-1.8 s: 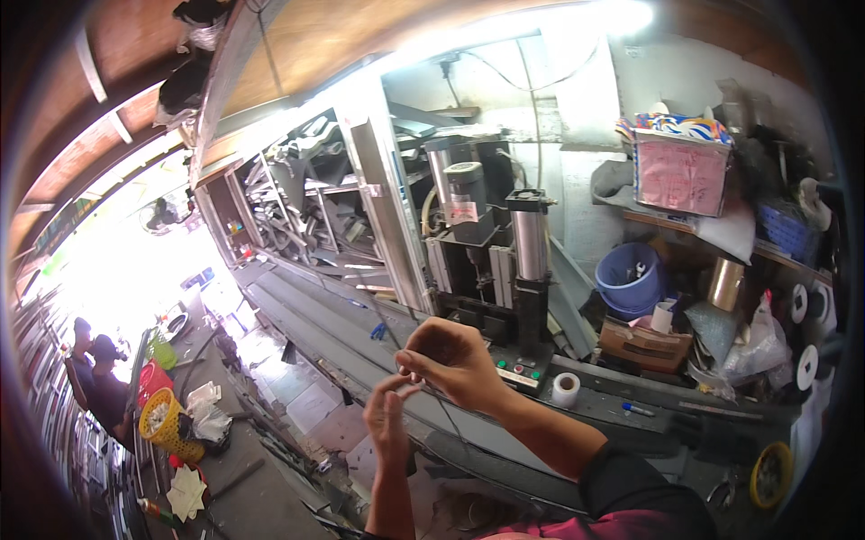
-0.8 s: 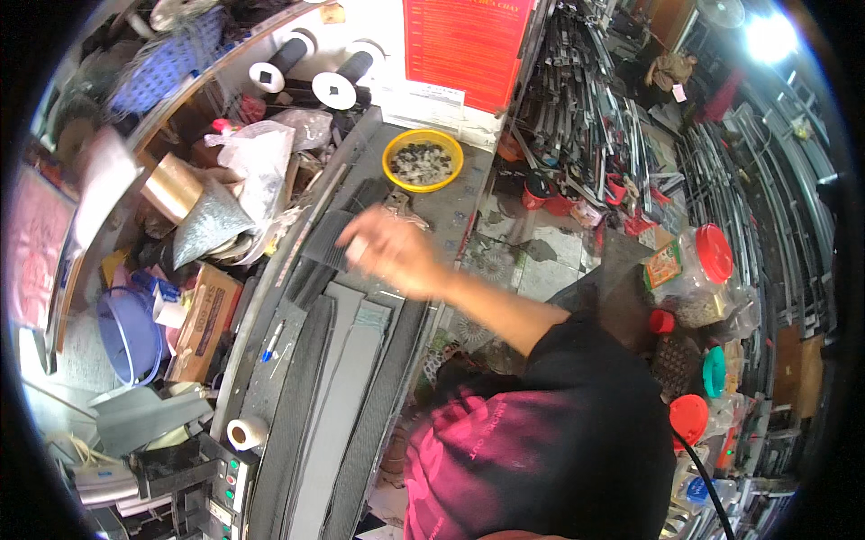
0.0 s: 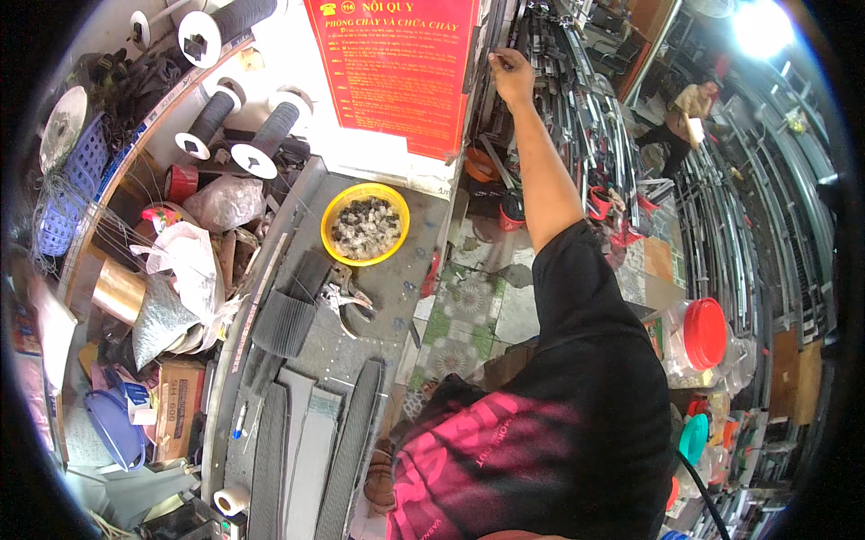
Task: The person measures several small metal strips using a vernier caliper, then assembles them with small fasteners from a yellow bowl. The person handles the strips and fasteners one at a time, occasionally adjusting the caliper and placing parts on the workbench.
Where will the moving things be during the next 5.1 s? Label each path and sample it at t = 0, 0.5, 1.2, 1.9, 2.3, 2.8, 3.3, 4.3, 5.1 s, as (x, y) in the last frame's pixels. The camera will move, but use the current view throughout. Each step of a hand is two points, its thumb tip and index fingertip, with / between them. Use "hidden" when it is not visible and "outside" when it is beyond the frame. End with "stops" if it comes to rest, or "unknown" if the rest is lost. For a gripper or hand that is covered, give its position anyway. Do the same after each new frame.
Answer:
thin grey cord: (419, 216) (421, 220) (410, 326) (390, 411) (360, 454) (367, 427) (343, 427) (334, 447) hidden
left hand: (362, 451)/(372, 453) (373, 455)/(383, 458) (374, 443)/(379, 442) (388, 441)/(389, 441) (379, 440)/(374, 436) (366, 437)/(365, 438) (347, 443)/(344, 443) (334, 472)/(334, 470) (327, 465)/(326, 461)
right hand: (488, 54)/(494, 52) (479, 60)/(485, 61) (409, 304)/(409, 301) (386, 404)/(396, 404) (369, 456)/(370, 451) (375, 434)/(370, 423) (344, 412)/(341, 407) (337, 415)/(336, 413) (155, 445)/(154, 439)

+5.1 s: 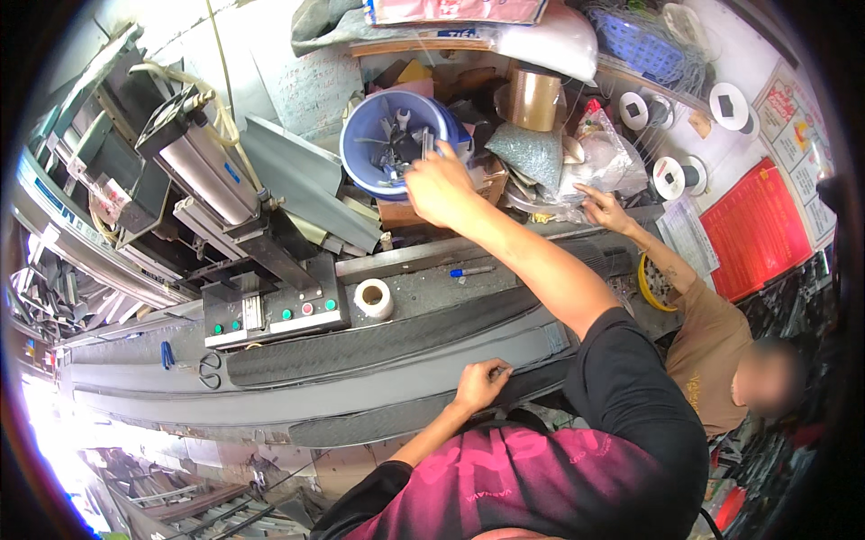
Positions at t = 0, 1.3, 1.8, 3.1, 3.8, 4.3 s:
thin grey cord: hidden hidden hidden (546, 372) (585, 359) (615, 365)
black battery pack: hidden (411, 132) (705, 356) (743, 403) stops
left hand: (509, 371)/(506, 368) (479, 366)/(478, 365) (486, 362)/(483, 363) (531, 377)/(528, 375) (563, 340)/(560, 340) (653, 279)/(652, 274)
right hand: (419, 190)/(421, 187) (386, 164)/(393, 136) (731, 378)/(717, 367) (560, 377)/(567, 372) (590, 370)/(592, 368) (614, 373)/(617, 369)

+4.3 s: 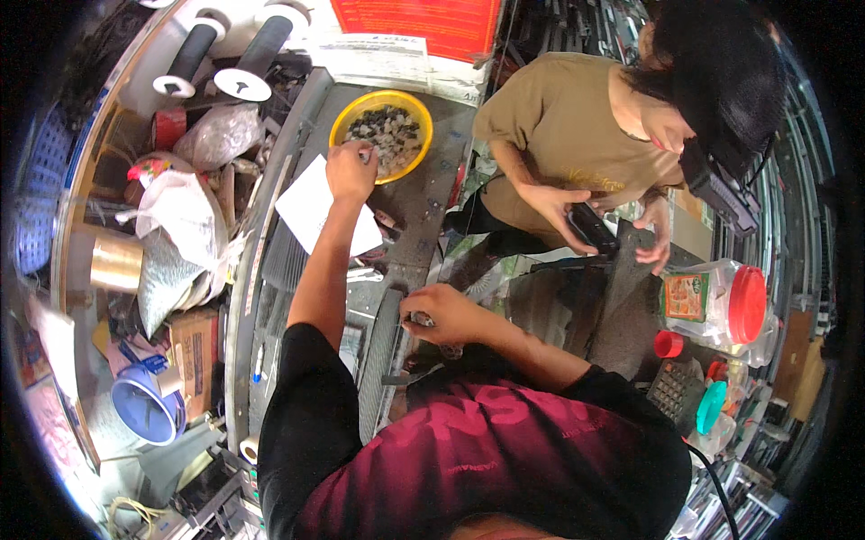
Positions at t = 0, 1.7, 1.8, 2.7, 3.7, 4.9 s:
thin grey cord: (403, 320) (421, 321) (420, 322) (420, 330) (417, 328) hidden
black battery pack: (591, 227) (591, 227) (591, 227) (591, 227) (591, 227) (506, 41)
left hand: (372, 151)/(368, 148) (366, 141)/(362, 131) (367, 144)/(362, 132) (372, 160)/(369, 140) (373, 161)/(370, 144) (487, 34)/(543, 39)
right hand: (410, 328)/(410, 318) (426, 332)/(431, 322) (425, 334)/(430, 324) (424, 343)/(426, 331) (425, 336)/(428, 325) (435, 310)/(437, 300)

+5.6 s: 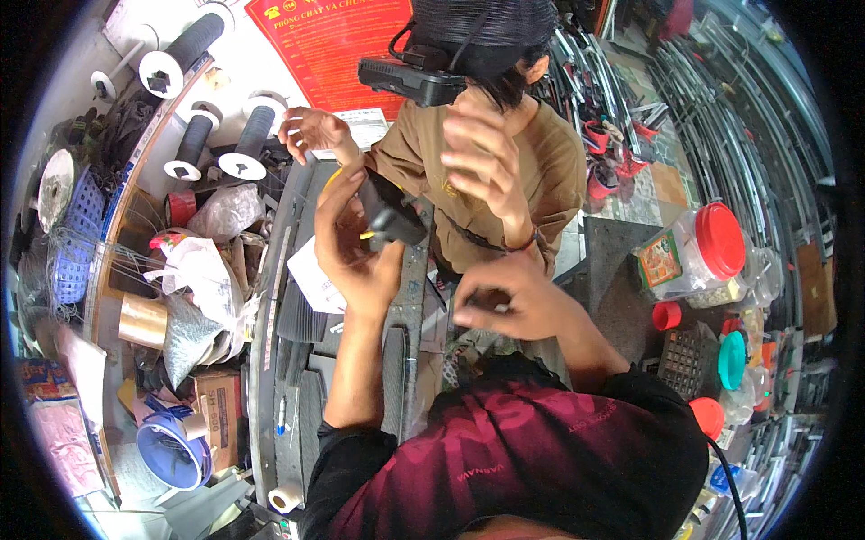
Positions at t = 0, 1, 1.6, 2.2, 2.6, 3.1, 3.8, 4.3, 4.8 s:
thin grey cord: hidden hidden hidden hidden hidden (419, 292) (416, 320) (425, 315) (432, 317)
black battery pack: (389, 213) (393, 152) (404, 121) (421, 98) (412, 91) stops
left hand: (406, 211)/(360, 176) (385, 158)/(337, 126) (384, 124)/(354, 102) (408, 94)/(382, 60) (395, 99)/(376, 68) (420, 299)/(425, 294) (413, 323)/(413, 322) (415, 320)/(415, 319) (384, 223)/(381, 222)
right hand: (457, 325)/(458, 303) (419, 179)/(433, 147) (415, 150)/(477, 109) (440, 114)/(494, 73) (472, 130)/(524, 104) (422, 287)/(417, 280) (421, 319)/(421, 311) (433, 316)/(434, 308) (434, 323)/(436, 314)

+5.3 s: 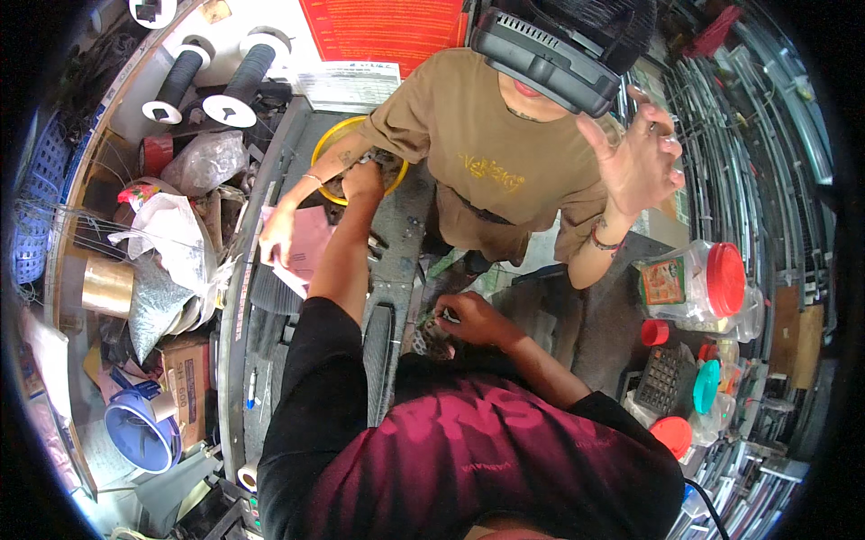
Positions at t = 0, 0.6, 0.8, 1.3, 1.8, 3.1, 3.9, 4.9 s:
thin grey cord: (437, 317) (410, 273) (391, 279) (387, 307) (383, 316) (389, 324) (390, 324) (383, 360)
small clear plastic fastener: hidden (374, 258) (354, 264) (364, 313) (378, 318) (384, 321) (386, 323) (381, 361)
left hand: (372, 173)/(370, 172) (371, 251)/(374, 252) (346, 264)/(347, 263) (360, 314)/(356, 312) (373, 324)/(372, 316) (383, 331)/(377, 320) (386, 331)/(381, 320) (384, 360)/(381, 357)
right hand: (439, 322)/(440, 315) (420, 280)/(425, 273) (403, 283)/(407, 277) (398, 308)/(401, 301) (393, 322)/(396, 310) (397, 325)/(398, 315) (398, 326)/(397, 315) (384, 363)/(380, 350)

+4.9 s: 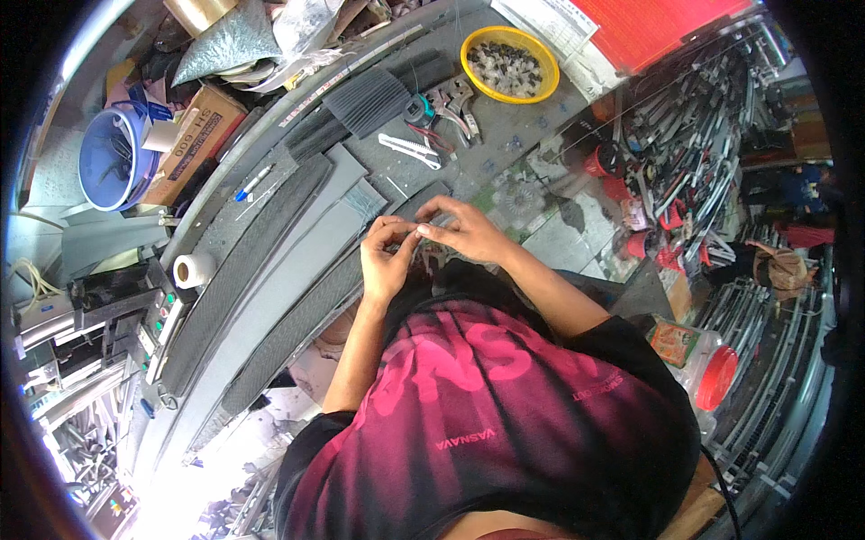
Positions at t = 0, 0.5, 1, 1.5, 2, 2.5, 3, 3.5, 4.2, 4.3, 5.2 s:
thin grey cord: (418, 228) (398, 261) (428, 226) (451, 184) (483, 151) (505, 162) (539, 106) (526, 106) (528, 96) (528, 94) (504, 104)
small clear plastic fastener: (415, 228) (395, 260) (430, 224) (466, 172) (481, 146) (504, 163) hidden hidden hidden hidden hidden
small black plastic fastener: hidden hidden hidden hidden hidden hidden hidden hidden (476, 50) (476, 45) (479, 101)
left hand: (417, 230)/(415, 226) (389, 261)/(390, 263) (424, 235)/(426, 238) (429, 194)/(429, 196) (481, 168)/(475, 152) (498, 166)/(497, 161) (489, 92)/(483, 88) (467, 75)/(465, 64) (482, 52)/(476, 47) (478, 45)/(477, 46) (479, 110)/(472, 96)
right hand: (421, 230)/(422, 218) (401, 261)/(406, 261) (432, 220)/(434, 218) (467, 183)/(463, 161) (486, 149)/(478, 136) (514, 165)/(514, 161) (543, 107)/(545, 111) (531, 110)/(533, 110) (531, 96)/(533, 98) (532, 96)/(533, 98) (519, 104)/(526, 111)

